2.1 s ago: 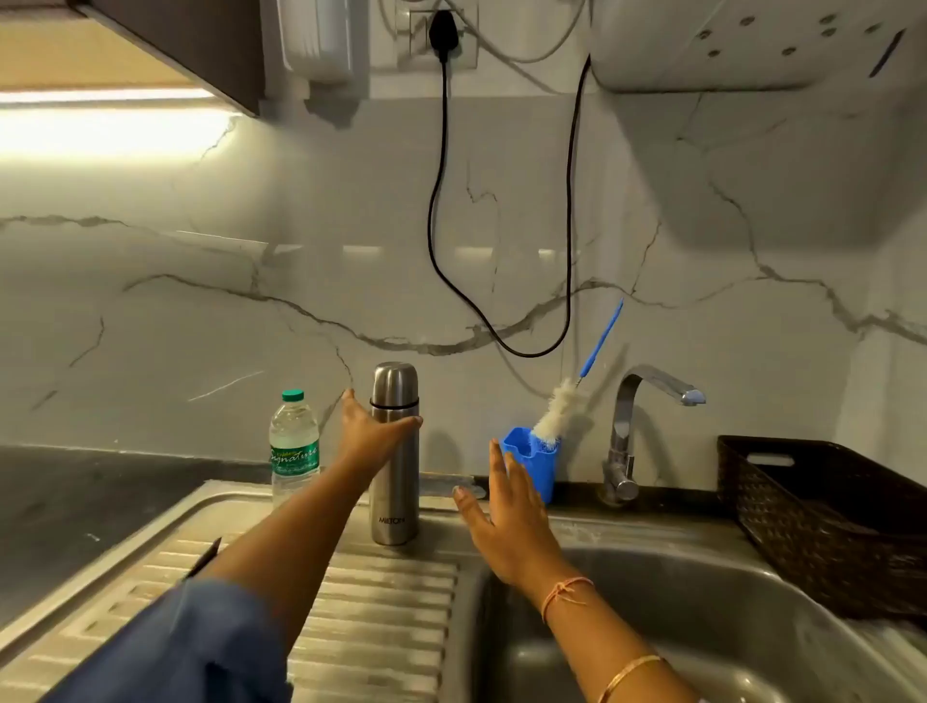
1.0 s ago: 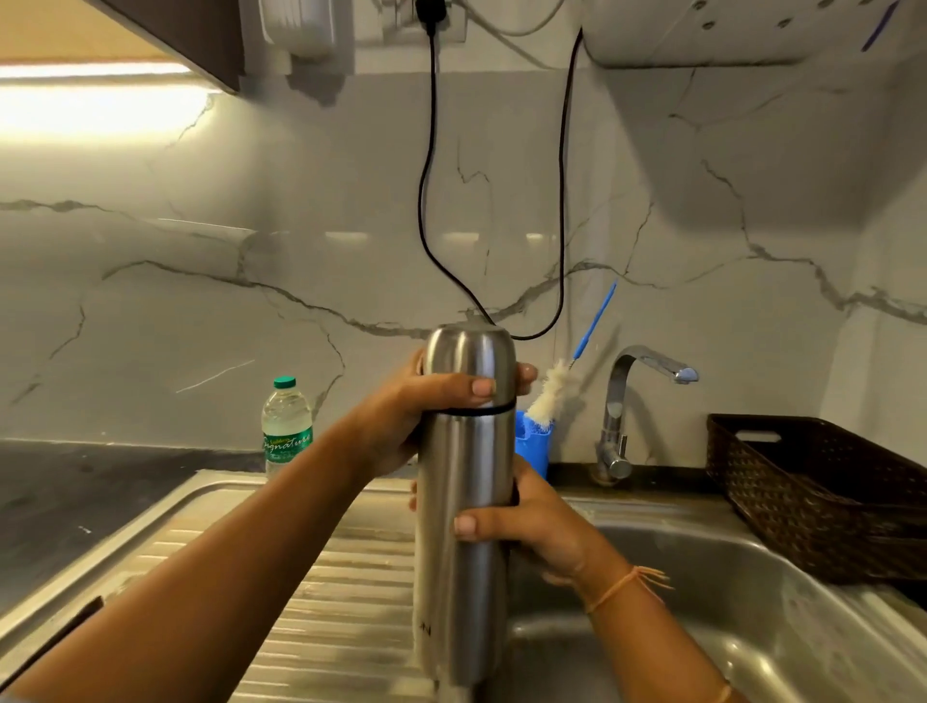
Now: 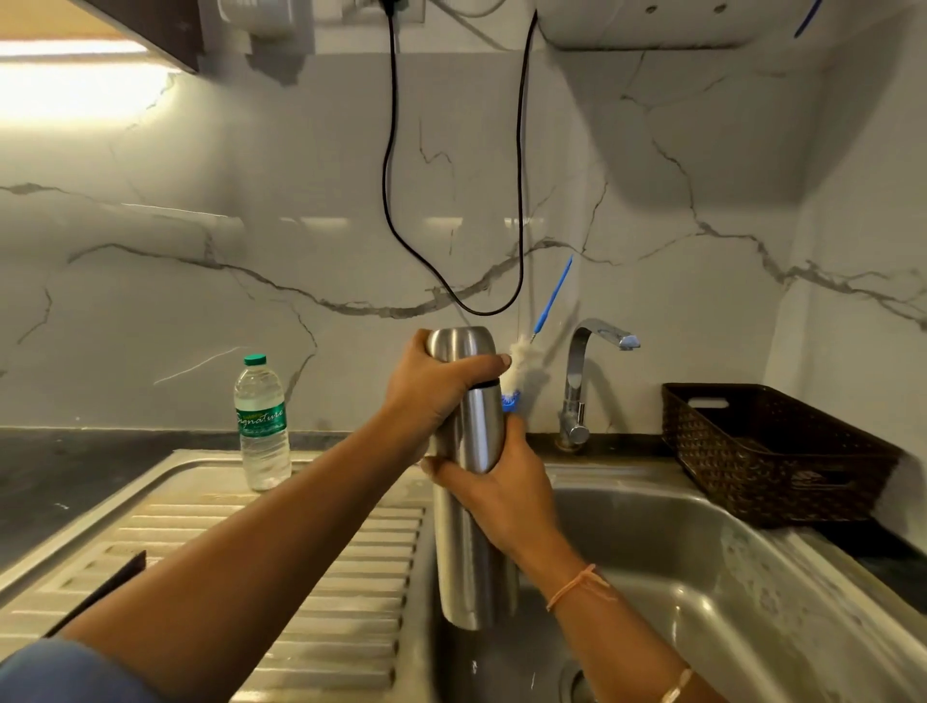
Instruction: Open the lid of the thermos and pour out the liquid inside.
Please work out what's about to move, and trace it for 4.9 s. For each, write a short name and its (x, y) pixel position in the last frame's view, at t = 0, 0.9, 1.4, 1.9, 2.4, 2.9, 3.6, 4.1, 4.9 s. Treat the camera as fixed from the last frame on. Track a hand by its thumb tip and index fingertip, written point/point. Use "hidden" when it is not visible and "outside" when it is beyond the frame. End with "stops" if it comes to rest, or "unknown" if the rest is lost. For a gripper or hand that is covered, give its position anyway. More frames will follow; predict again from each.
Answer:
stainless steel thermos body: (474, 507) (497, 502) (495, 510) (494, 533) (488, 545) (476, 560) (516, 547) (516, 543) (531, 565)
steel thermos cup lid: (463, 355) (482, 363) (483, 375) (378, 386) (314, 503) (306, 509) stops
black thermos stopper: hidden hidden hidden (471, 407) (466, 422) (453, 437) (496, 414) (509, 401) (526, 429)
left hand: (510, 356)/(463, 338) (524, 381)/(464, 325) (513, 397)/(470, 344) (413, 400)/(377, 378) (330, 532)/(309, 484) (462, 419)/(448, 385) (527, 409)/(495, 384) (552, 413)/(533, 391) (531, 443)/(553, 397)
right hand: (422, 460)/(471, 412) (446, 461)/(494, 412) (447, 467)/(499, 421) (447, 498)/(494, 454) (444, 514)/(486, 466) (433, 540)/(465, 466) (465, 509)/(508, 462) (467, 503)/(512, 445) (490, 532)/(519, 469)

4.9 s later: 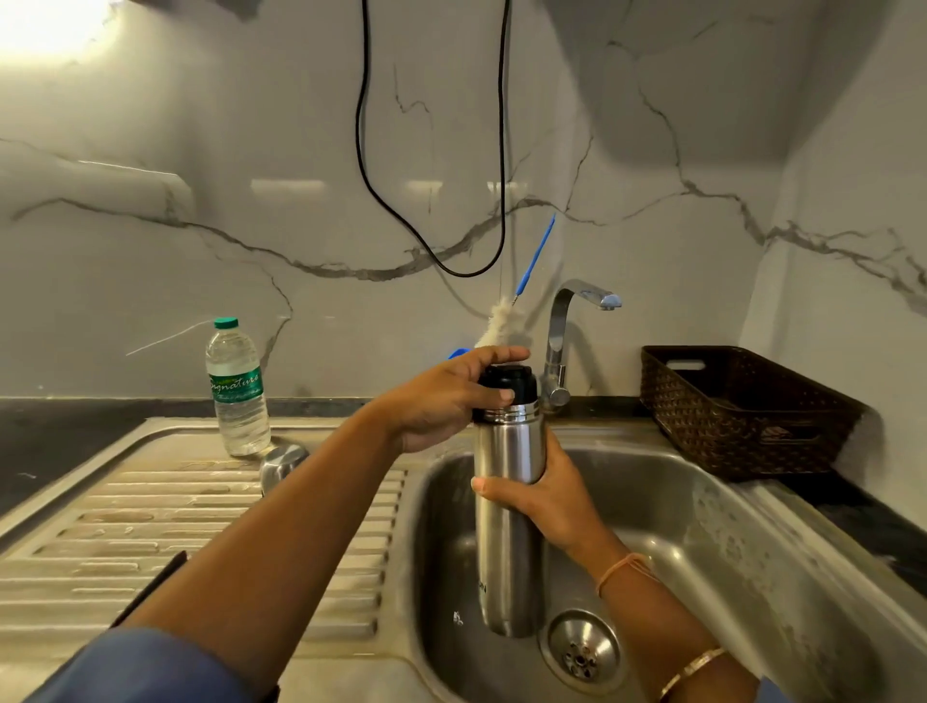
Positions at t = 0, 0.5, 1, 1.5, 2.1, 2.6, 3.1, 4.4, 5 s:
stainless steel thermos body: (510, 519) (505, 519) (506, 518) (537, 505) (517, 514) (532, 521) (566, 563) (563, 561) (573, 563)
black thermos stopper: (505, 386) (501, 385) (485, 384) (433, 464) (352, 460) (344, 467) stops
left hand: (510, 402)/(533, 356) (524, 402)/(508, 349) (502, 389)/(494, 361) (458, 484)/(424, 451) (367, 471)/(338, 434) (405, 471)/(402, 437) (416, 537)/(413, 498) stops
right hand: (469, 489)/(499, 428) (459, 475)/(510, 426) (458, 483)/(503, 434) (490, 471)/(540, 436) (471, 484)/(516, 446) (480, 496)/(523, 449) (518, 557)/(541, 491) (527, 584)/(535, 521) (534, 580)/(540, 515)

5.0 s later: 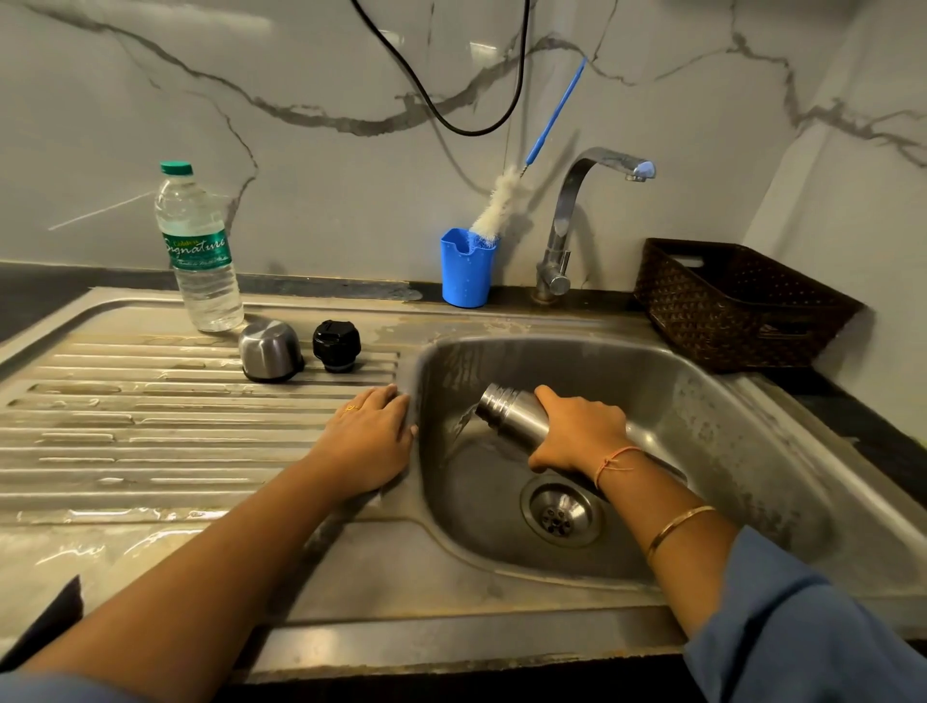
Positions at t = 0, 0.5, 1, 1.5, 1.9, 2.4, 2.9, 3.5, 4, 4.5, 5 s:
stainless steel thermos body: (568, 442) (576, 443) (586, 444) (583, 443) (582, 445) (582, 442) (584, 441) (580, 427) (570, 363) (561, 352) (567, 355)
right hand: (529, 456)/(537, 399) (538, 454)/(541, 397) (544, 452)/(541, 392) (540, 453)/(534, 393) (542, 451)/(530, 395) (541, 454)/(527, 393) (545, 455)/(531, 398) (546, 447)/(523, 393) (528, 389)/(500, 346) (518, 383)/(489, 344) (524, 381)/(498, 345)

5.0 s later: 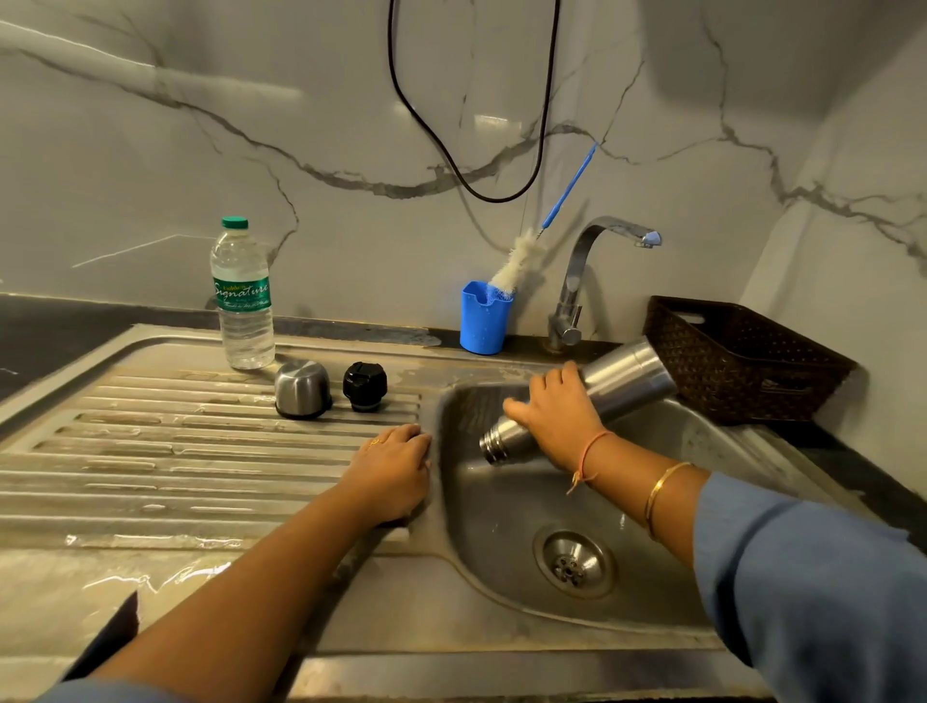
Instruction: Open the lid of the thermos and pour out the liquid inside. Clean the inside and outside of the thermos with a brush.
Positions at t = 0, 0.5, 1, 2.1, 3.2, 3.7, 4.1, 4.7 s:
stainless steel thermos body: (582, 401) (589, 419) (589, 431) (460, 350) (190, 324) (182, 325) stops
left hand: (432, 452)/(433, 423) (431, 452)/(433, 423) (437, 455)/(434, 425) (486, 418)/(447, 381) (230, 397)/(189, 361) (226, 399)/(177, 355) (232, 375)/(123, 332) (476, 407)/(472, 390)
right hand: (542, 425)/(517, 390) (547, 447)/(526, 415) (539, 451)/(521, 429) (535, 400)/(518, 301) (461, 408)/(478, 340) (466, 407)/(481, 342) (474, 390)/(484, 333) (559, 305)/(559, 284)

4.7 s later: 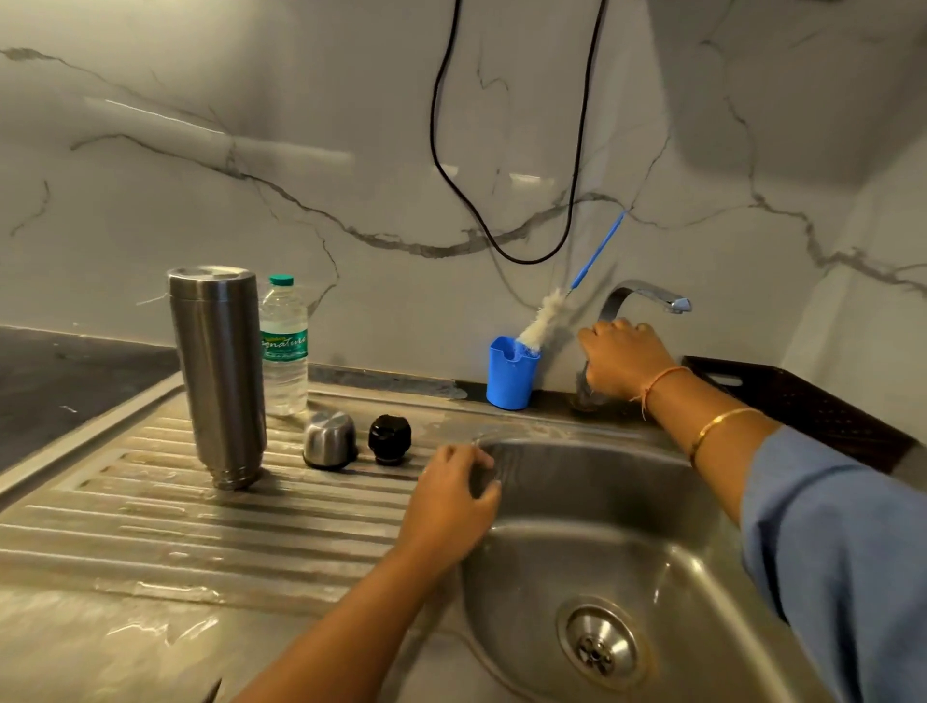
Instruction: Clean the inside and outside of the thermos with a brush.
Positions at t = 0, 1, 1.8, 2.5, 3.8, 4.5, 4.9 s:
stainless steel thermos body: (220, 374) (220, 374) (220, 374) (220, 374) (239, 348) (457, 322) (488, 312)
blue and white bottle brush: (552, 309) (555, 297) (605, 292) (587, 337) (608, 379) (679, 455) (676, 462)
left hand: (499, 470)/(495, 452) (480, 460)/(473, 431) (461, 459)/(456, 436) (397, 431)/(395, 411) (317, 380)/(234, 376) (491, 302)/(459, 336) (534, 289)/(498, 321)
right hand: (586, 367)/(586, 345) (586, 270)/(599, 262) (680, 279)/(621, 263) (641, 363)/(631, 344) (672, 422)/(662, 429) (757, 547)/(749, 558) (771, 528)/(737, 508)

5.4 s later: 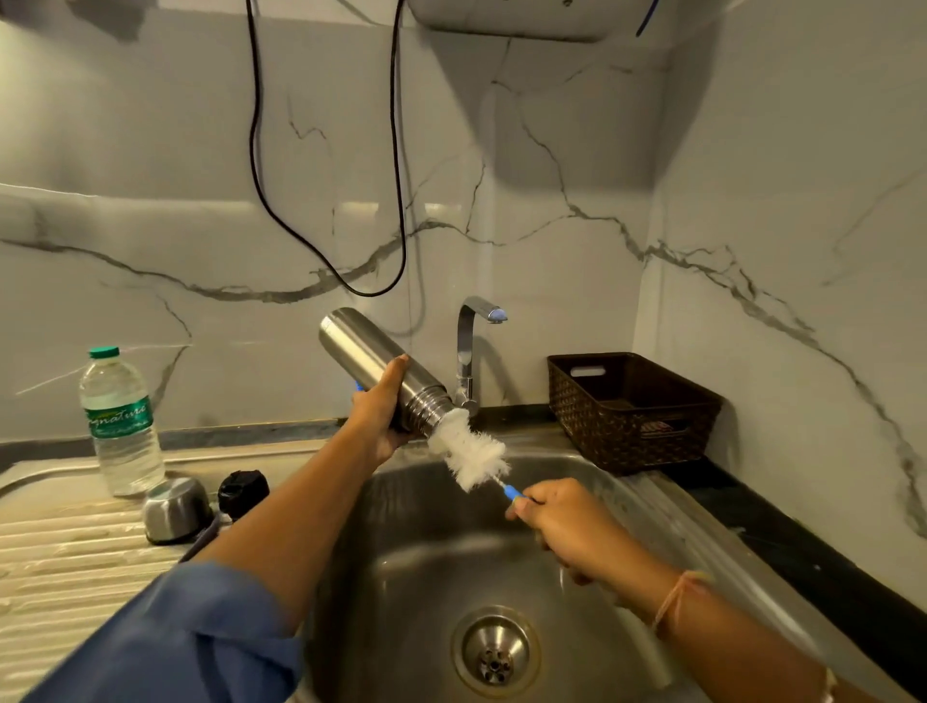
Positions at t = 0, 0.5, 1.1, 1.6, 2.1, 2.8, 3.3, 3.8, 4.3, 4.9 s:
stainless steel thermos body: (387, 373) (401, 409) (362, 444) (350, 431) (346, 398) (317, 407) (321, 387) (317, 383) (331, 390) (336, 383)
blue and white bottle brush: (475, 457) (475, 475) (455, 491) (441, 494) (417, 481) (411, 464) (412, 467) (406, 465) (416, 471) (418, 470)
left hand: (412, 359)/(394, 384) (433, 400)/(398, 418) (396, 427)/(363, 456) (387, 417)/(353, 444) (379, 384)/(346, 409) (351, 386)/(314, 413) (356, 374)/(315, 397) (351, 367)/(316, 393) (386, 391)/(330, 398) (396, 392)/(331, 393)
right hand: (519, 495)/(509, 521) (519, 510)/(510, 500) (466, 525)/(474, 517) (448, 494)/(450, 520) (429, 485)/(413, 494) (441, 497)/(457, 515) (447, 499)/(428, 499) (436, 475)/(418, 506) (439, 479)/(422, 503) (442, 488)/(440, 521)

